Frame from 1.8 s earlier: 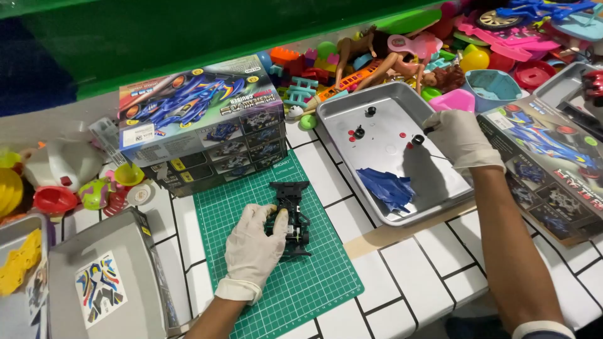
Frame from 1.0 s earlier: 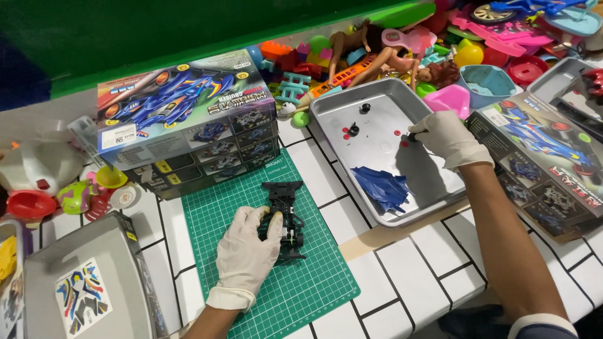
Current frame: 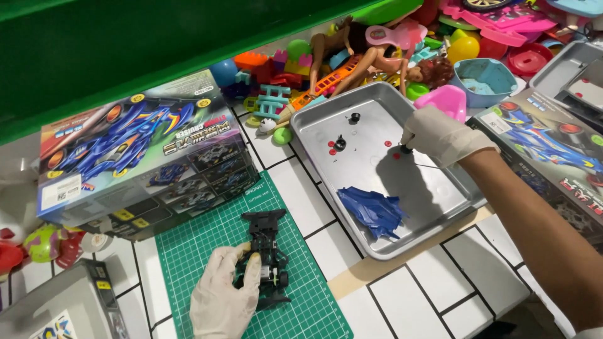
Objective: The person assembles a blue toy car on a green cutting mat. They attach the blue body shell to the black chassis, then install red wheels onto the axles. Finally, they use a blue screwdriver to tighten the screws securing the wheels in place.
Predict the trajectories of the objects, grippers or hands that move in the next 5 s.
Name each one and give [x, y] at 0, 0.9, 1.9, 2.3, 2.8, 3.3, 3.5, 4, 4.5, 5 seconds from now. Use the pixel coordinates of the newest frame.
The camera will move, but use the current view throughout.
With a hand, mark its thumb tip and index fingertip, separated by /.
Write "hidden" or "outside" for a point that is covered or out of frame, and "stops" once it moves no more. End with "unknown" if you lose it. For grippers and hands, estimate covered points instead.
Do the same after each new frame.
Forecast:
small black wheel: [340, 144] [340, 144] [336, 144] [370, 148] [384, 168] stops
right hand: [414, 138]/[422, 147] [415, 143]/[406, 145] [343, 147]/[337, 141] [369, 154]/[367, 147] [391, 166]/[384, 160] [394, 167]/[386, 162] [394, 165]/[387, 161] [387, 162]/[386, 162] [398, 156]/[404, 163] [396, 160]/[400, 169]

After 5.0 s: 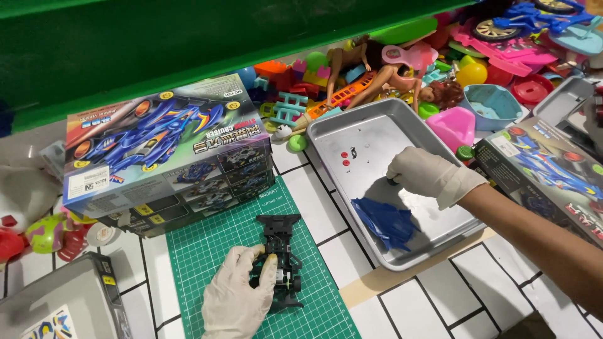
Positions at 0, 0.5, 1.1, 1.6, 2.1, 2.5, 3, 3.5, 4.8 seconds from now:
black toy car chassis: [280, 261] [280, 260] [280, 256] [280, 265] [279, 257] [279, 257] [279, 257] [279, 257] [274, 249]
black wheel with metal axle: hidden [416, 166] [435, 173] [410, 184] [359, 225] [316, 259] [308, 264] [309, 262] [328, 233]
left hand: [272, 258]/[264, 252] [273, 258]/[264, 252] [272, 256]/[265, 254] [291, 283]/[274, 265] [309, 291]/[304, 278] [286, 282]/[293, 271] [302, 288]/[298, 279] [303, 288]/[300, 277] [294, 278]/[262, 239]
right hand: [405, 173]/[408, 182] [424, 156]/[416, 152] [436, 177]/[433, 182] [402, 183]/[397, 183] [312, 281]/[310, 281] [320, 269]/[315, 244] [316, 270]/[312, 262] [317, 271]/[315, 260] [328, 241]/[325, 222]

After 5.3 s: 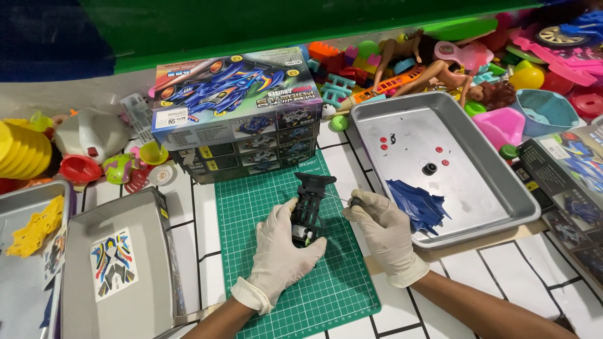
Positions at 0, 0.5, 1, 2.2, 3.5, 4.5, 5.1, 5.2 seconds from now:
black toy car chassis: [308, 209] [323, 235] stops
black wheel with metal axle: [355, 202] [348, 205] [334, 201] [327, 207] stops
small black wheel: [429, 169] [429, 169] [429, 169] [417, 159] [283, 217] [283, 217] [288, 213] [290, 213]
left hand: [324, 238]/[295, 201] [315, 222]/[322, 216] [312, 220]/[306, 192] [296, 207]/[286, 192] [286, 222]/[293, 206] [289, 221]/[293, 206] [293, 220]/[294, 212] [292, 221]/[294, 212]
right hand: [355, 210]/[355, 194] [350, 214]/[350, 198] [345, 217]/[341, 203] [424, 168]/[425, 152] [327, 207]/[327, 196] [329, 207]/[332, 196] [330, 211]/[330, 197] [329, 213]/[329, 198]

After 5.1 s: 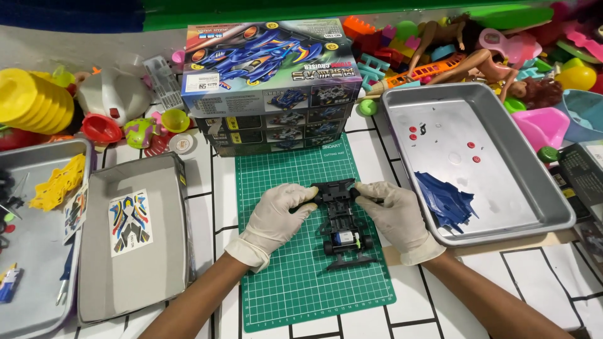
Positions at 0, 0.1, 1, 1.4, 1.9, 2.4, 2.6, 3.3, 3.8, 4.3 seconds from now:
black toy car chassis: [341, 225] [342, 225] [341, 225] [346, 207] [350, 209] [346, 209] [342, 208] [340, 210] [337, 193] [361, 223]
blue car body shell: [445, 202] [445, 202] [445, 202] [455, 164] [444, 173] [362, 189] [354, 198] [349, 205] [337, 190] [361, 229]
black wheel with metal axle: [355, 192] [355, 193] [352, 193] [328, 182] [329, 185] [329, 181] [329, 180] [329, 179] [315, 165] hidden
small black wheel: [312, 197] [313, 197] [313, 208] [313, 213] [321, 217] [325, 215] [319, 214] [317, 214] hidden hidden
left hand: [315, 205]/[317, 196] [314, 205]/[318, 196] [314, 213]/[325, 182] [337, 228]/[293, 215] [322, 205]/[311, 196] [328, 201]/[326, 181] [322, 198]/[324, 178] [319, 196]/[320, 179] [312, 187]/[308, 170] [339, 255]/[368, 215]
right hand: [354, 200]/[355, 185] [353, 201]/[354, 186] [449, 192]/[463, 169] [478, 175]/[467, 173] [453, 197]/[453, 153] [374, 215]/[376, 172] [372, 220]/[365, 181] [360, 231]/[359, 186] [358, 210]/[390, 158] [372, 209]/[368, 199]

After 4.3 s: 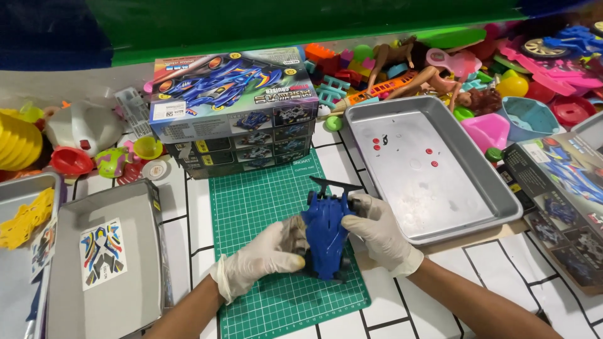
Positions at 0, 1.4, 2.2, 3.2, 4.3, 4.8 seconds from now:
black toy car chassis: [328, 231] [314, 242] [316, 255] [328, 275] stops
blue car body shell: [326, 235] [316, 249] [317, 265] [324, 291] stops
left hand: [303, 261]/[334, 223] [320, 251]/[325, 213] [328, 271]/[326, 226] [337, 297]/[333, 247] [339, 302]/[339, 254] [340, 296]/[326, 258]
right hand: [339, 217]/[336, 208] [308, 276]/[336, 224] [317, 283]/[336, 249] [346, 279]/[345, 277] [351, 284]/[346, 282] [348, 285]/[343, 282]

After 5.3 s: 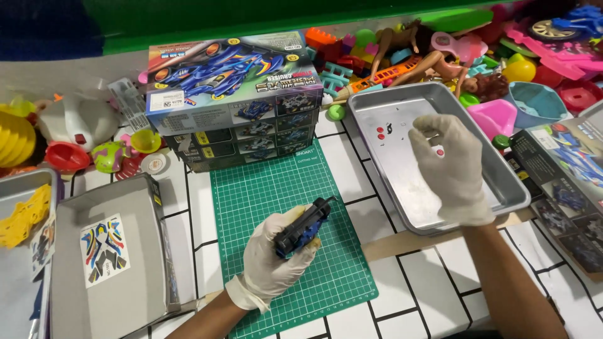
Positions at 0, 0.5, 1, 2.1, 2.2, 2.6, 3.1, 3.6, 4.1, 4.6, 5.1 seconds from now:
black toy car chassis: [301, 227] [304, 221] [301, 213] [306, 218] [307, 221] [305, 227] [310, 229] [304, 217] [304, 216] [310, 215] [312, 214]
blue car body shell: [307, 235] [311, 229] [308, 220] [310, 228] [310, 229] [308, 235] [312, 239] [308, 228] [310, 225] stops
small black body clip: [388, 128] [389, 129] [348, 185] hidden hidden hidden hidden hidden hidden hidden hidden
left hand: [315, 244]/[301, 212] [314, 239]/[304, 212] [311, 228]/[296, 201] [317, 233]/[302, 207] [315, 234]/[300, 210] [318, 236]/[309, 207] [321, 244]/[314, 218] [317, 233]/[303, 203] stops
right hand: [414, 133]/[417, 124] [397, 128]/[389, 133] [355, 196]/[355, 197] [321, 226]/[324, 175] [320, 227]/[318, 175] [322, 229]/[332, 181] [322, 231]/[323, 176] [328, 207]/[329, 202] [331, 212]/[329, 229] [325, 219]/[334, 212] [334, 222]/[343, 203]

